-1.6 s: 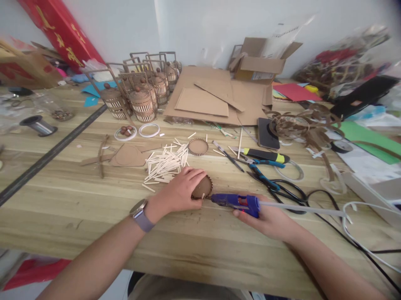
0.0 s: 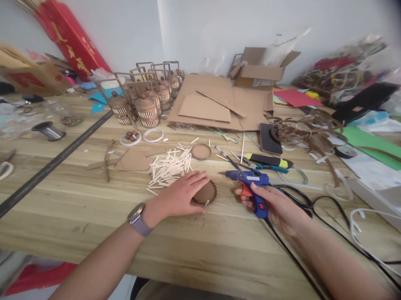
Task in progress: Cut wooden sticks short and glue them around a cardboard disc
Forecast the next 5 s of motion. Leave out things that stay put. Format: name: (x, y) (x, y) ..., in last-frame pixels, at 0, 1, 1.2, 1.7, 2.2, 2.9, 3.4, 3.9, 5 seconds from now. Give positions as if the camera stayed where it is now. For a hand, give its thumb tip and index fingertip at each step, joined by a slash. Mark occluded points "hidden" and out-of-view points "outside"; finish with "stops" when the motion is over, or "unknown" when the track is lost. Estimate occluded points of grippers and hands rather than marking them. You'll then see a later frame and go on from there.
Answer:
blue hot glue gun: (252, 181) hidden hidden (239, 184) (239, 184) (239, 184) (240, 186) hidden (239, 205)
short wooden stick: hidden (208, 180) (215, 190) (213, 201) (210, 201) (208, 201) (206, 202) (205, 200) (203, 196)
left hand: (205, 210)/(212, 180) (203, 182)/(203, 185) (211, 193)/(209, 191) (204, 214)/(213, 178) (205, 212)/(212, 179) (205, 212)/(212, 181) (204, 209)/(211, 179) (204, 203)/(211, 178) (201, 198)/(207, 174)
right hand: (246, 186)/(241, 193) (220, 190)/(214, 180) (216, 189)/(213, 191) (216, 200)/(211, 204) (214, 198)/(213, 205) (212, 200)/(212, 206) (237, 190)/(248, 195) unknown

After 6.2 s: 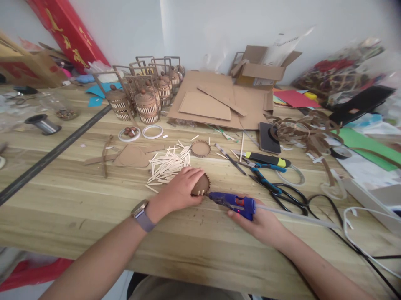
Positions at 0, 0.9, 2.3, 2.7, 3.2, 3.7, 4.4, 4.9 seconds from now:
blue hot glue gun: (238, 203) (238, 179) (239, 182) stops
short wooden stick: hidden hidden (191, 170) (211, 189) (207, 194) (206, 194) stops
left hand: (199, 195)/(207, 172) (196, 177)/(193, 164) (190, 165)/(188, 167) (202, 199)/(198, 161) (202, 205)/(204, 173) (201, 203)/(205, 175) (206, 197)/(206, 172) (204, 196)/(207, 172)
right hand: (229, 210)/(226, 206) (240, 191)/(239, 197) (196, 173)/(188, 162) (213, 188)/(213, 190) (209, 194)/(207, 196) (210, 192)/(207, 196) (209, 192)/(206, 191) (240, 198)/(249, 200)

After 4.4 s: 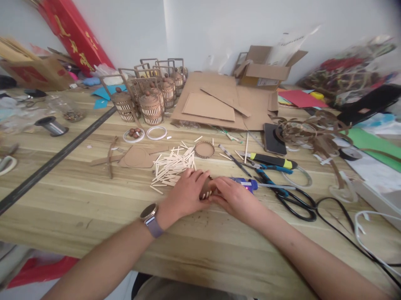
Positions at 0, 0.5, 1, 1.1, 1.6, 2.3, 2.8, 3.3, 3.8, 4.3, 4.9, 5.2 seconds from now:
blue hot glue gun: (246, 184) (243, 185) (263, 176) (258, 186) (249, 200) (245, 203) (244, 203) (255, 183) (251, 183) (258, 187) (251, 182) (251, 182)
left hand: (210, 198)/(210, 174) (208, 198)/(211, 173) (206, 195)/(208, 171) (206, 195)/(208, 171) (206, 195)/(209, 172) (207, 195)/(209, 172) (206, 195)/(209, 173) (208, 196)/(210, 173) (182, 165)/(183, 166) (182, 165)/(182, 169) (208, 181)/(215, 182) (213, 191)/(212, 171)
right hand: (213, 194)/(211, 193) (245, 200)/(254, 202) (250, 190)/(249, 192) (243, 194)/(241, 195) (238, 209)/(238, 215) (236, 210)/(229, 208) (235, 211)/(231, 209) (243, 190)/(239, 196) (244, 191)/(243, 199) (247, 190)/(261, 207) (230, 187)/(224, 178) (224, 180)/(220, 182)

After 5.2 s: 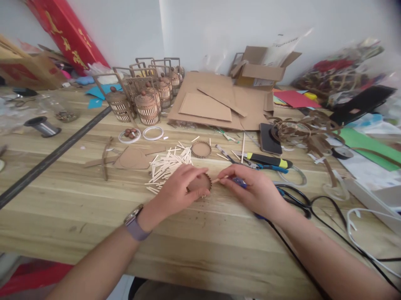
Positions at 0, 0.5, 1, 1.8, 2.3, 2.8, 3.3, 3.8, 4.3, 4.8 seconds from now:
blue hot glue gun: (241, 182) (241, 182) (241, 182) (241, 182) (241, 182) (246, 184) (263, 172) (250, 189) (244, 202) (242, 203)
cardboard disc with corrugated rim: (199, 184) (200, 184) (200, 185) (201, 184) (201, 183) (201, 185) (209, 198) (202, 186) stops
short wooden stick: (203, 194) (202, 194) (203, 193) (201, 192) (201, 193) (200, 194) (205, 207) (199, 194) stops
short wooden stick: (206, 193) (205, 193) (205, 193) (205, 192) (204, 193) (203, 194) (209, 208) (202, 194) stops
short wooden stick: (217, 180) (211, 192) (208, 192) (208, 192) (208, 192) (206, 193) (213, 208) (206, 194) stops
left hand: (210, 192)/(209, 172) (206, 205)/(206, 171) (206, 203)/(206, 173) (208, 197)/(210, 181) (207, 198)/(209, 182) (205, 198)/(206, 173) (210, 213)/(216, 186) (205, 199)/(206, 174) stops
right hand: (221, 180)/(217, 182) (214, 190)/(210, 194) (213, 191)/(209, 194) (211, 190)/(210, 195) (211, 190)/(209, 194) (244, 189)/(258, 198) (257, 190)/(261, 187) (240, 199)/(239, 204) (236, 210)/(235, 213) (233, 211)/(234, 213)

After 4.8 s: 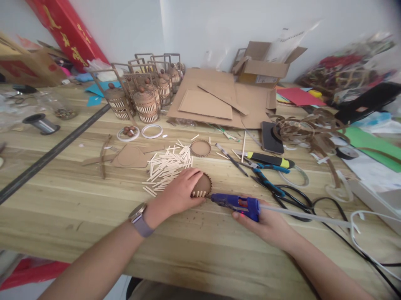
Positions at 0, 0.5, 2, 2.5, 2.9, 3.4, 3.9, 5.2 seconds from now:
blue hot glue gun: (241, 204) (241, 205) (237, 179) (239, 186) (239, 186) (239, 186) (239, 186) (239, 172)
short wooden stick: hidden hidden hidden (205, 176) (213, 183) (208, 192) (206, 194) (204, 192)
left hand: (204, 198)/(207, 175) (204, 198)/(207, 175) (173, 165)/(173, 170) (199, 179)/(205, 177) (207, 191)/(203, 168) (203, 204)/(207, 168) (202, 201)/(206, 169) (200, 196)/(203, 167)
right hand: (232, 211)/(232, 213) (232, 213)/(230, 210) (245, 191)/(237, 191) (220, 185)/(213, 179) (217, 183)/(213, 186) (210, 191)/(207, 195) (208, 192)/(206, 193) (243, 187)/(250, 189)

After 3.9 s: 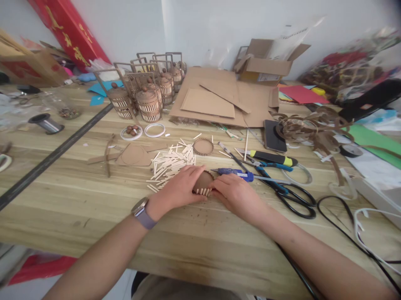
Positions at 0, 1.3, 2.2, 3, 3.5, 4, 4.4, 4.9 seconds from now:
blue hot glue gun: (239, 175) (243, 169) (249, 193) (246, 197) (243, 198) stops
left hand: (206, 199)/(209, 167) (203, 194)/(206, 165) stops
right hand: (211, 190)/(209, 191) (247, 185)/(253, 187) (239, 203)/(238, 212) (235, 205)/(238, 216) (232, 206)/(237, 215) (232, 206)/(238, 216) stops

